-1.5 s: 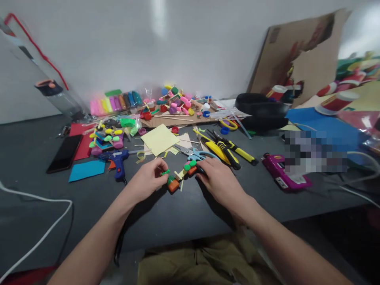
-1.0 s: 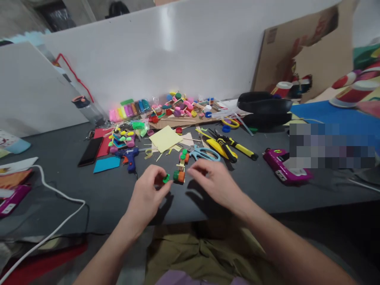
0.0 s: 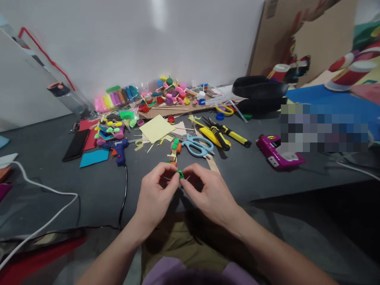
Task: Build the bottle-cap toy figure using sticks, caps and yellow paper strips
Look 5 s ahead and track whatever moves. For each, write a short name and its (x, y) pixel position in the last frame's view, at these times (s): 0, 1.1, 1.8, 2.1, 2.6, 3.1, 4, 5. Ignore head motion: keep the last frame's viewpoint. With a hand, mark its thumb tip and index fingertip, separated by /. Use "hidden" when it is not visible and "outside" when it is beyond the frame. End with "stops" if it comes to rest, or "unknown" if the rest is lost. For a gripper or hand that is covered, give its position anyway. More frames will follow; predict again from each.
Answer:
small green clay piece: (180, 174) (178, 172) (176, 168) stops
left hand: (178, 174)/(180, 175) (172, 161)/(172, 163) (174, 171)/(177, 163) (174, 173)/(176, 163) (174, 173)/(177, 164) (174, 173)/(176, 163) (171, 171)/(175, 163) (168, 171)/(176, 164)
right hand: (182, 178)/(180, 178) (181, 168)/(184, 175) (180, 165)/(183, 172) (179, 165)/(182, 171) (178, 165)/(182, 171) (177, 164)/(181, 172) (174, 162)/(179, 170) (176, 163)/(178, 165)

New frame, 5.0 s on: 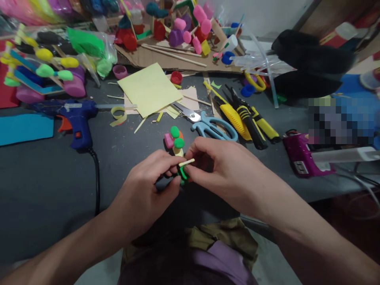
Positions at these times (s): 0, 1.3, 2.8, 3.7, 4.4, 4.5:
left hand: (174, 175)/(189, 165) (176, 169)/(186, 165) (184, 168)/(191, 160) (187, 162)/(187, 171) (181, 167)/(173, 175) (180, 169)/(175, 177)
right hand: (189, 164)/(193, 168) (205, 152)/(201, 159) (188, 184)/(190, 167) (187, 184)/(187, 173) (186, 182)/(186, 171) (187, 182)/(186, 170)

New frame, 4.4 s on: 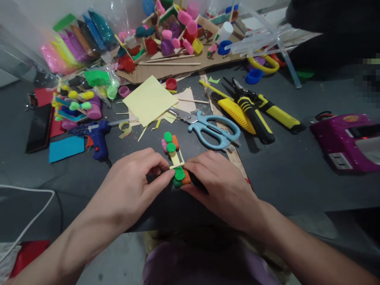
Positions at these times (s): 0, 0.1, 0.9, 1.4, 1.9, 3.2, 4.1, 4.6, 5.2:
small green clay piece: (179, 174) (179, 174) (178, 173) (180, 170) (180, 171) (182, 163) stops
left hand: (171, 169)/(166, 177) (172, 171)/(168, 179) (170, 167)/(175, 163) (171, 164)/(177, 166) (171, 165)/(175, 165) (175, 165)/(183, 156) (172, 164)/(180, 155) (171, 163)/(179, 157) (171, 163)/(180, 159)
right hand: (181, 183)/(182, 172) (182, 183)/(181, 172) (182, 180)/(181, 169) (185, 177)/(184, 167) (180, 173)/(185, 172) (185, 173)/(184, 156) (182, 162)/(182, 159) stops

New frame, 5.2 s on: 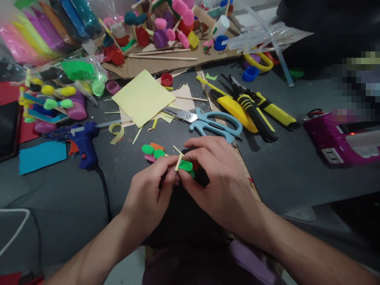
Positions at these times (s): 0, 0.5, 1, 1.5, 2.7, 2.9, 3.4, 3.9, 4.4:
right hand: (184, 165)/(185, 163) (185, 164)/(186, 165) (185, 170)/(186, 155) (194, 166)/(193, 163) (189, 169)/(190, 161) (187, 170)/(188, 161) (186, 164)/(185, 163) (190, 168)/(186, 165) (190, 167)/(187, 167)

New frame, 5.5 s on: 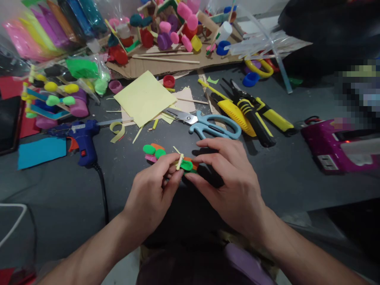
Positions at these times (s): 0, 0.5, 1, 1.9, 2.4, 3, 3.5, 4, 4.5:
bottle-cap toy bike with stick frame: (172, 160) (172, 159) (174, 162) (164, 158) (167, 177) (172, 186) (192, 199) (268, 274) (255, 208)
small green clay piece: (186, 165) (187, 166) (188, 164) (180, 146) (174, 159) (157, 170) (165, 175) (219, 248) (219, 213)
left hand: (179, 168)/(183, 160) (180, 168)/(184, 161) (164, 171)/(169, 157) (153, 169)/(146, 146) (171, 195)/(153, 164) (140, 199)/(145, 177) (141, 184)/(147, 165) outside/(239, 255) unknown
right hand: (189, 169)/(193, 164) (190, 167)/(192, 165) (192, 171)/(192, 159) (189, 155)/(182, 141) (194, 155)/(195, 133) (177, 204)/(177, 183) (215, 220)/(201, 192) unknown

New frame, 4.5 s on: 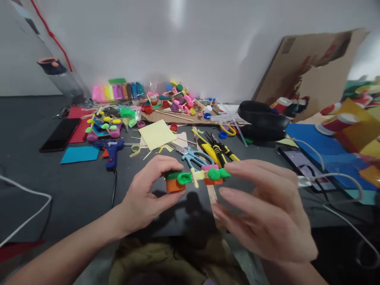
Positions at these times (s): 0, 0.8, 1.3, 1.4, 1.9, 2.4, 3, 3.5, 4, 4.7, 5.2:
bottle-cap toy bike with stick frame: (196, 177) (184, 172) (183, 174) (183, 174) (187, 173) (184, 176) stops
small green clay piece: (185, 179) (183, 174) (184, 176) (184, 176) (184, 173) (180, 175) (176, 178) (176, 178) (178, 173) stops
left hand: (182, 187)/(185, 170) (177, 181)/(185, 165) (179, 182)/(186, 168) (179, 183)/(186, 167) (177, 183)/(181, 163) (178, 181)/(181, 170) (175, 178)/(177, 176) (175, 179)/(177, 174) (174, 179)/(180, 180) (174, 177)/(178, 178) (176, 178)/(178, 178)
right hand: (212, 199)/(213, 193) (187, 168)/(185, 171) (186, 167)/(187, 175) (186, 167)/(186, 175) (186, 179)/(184, 166) (185, 173)/(183, 175) (181, 175)/(183, 180) stops

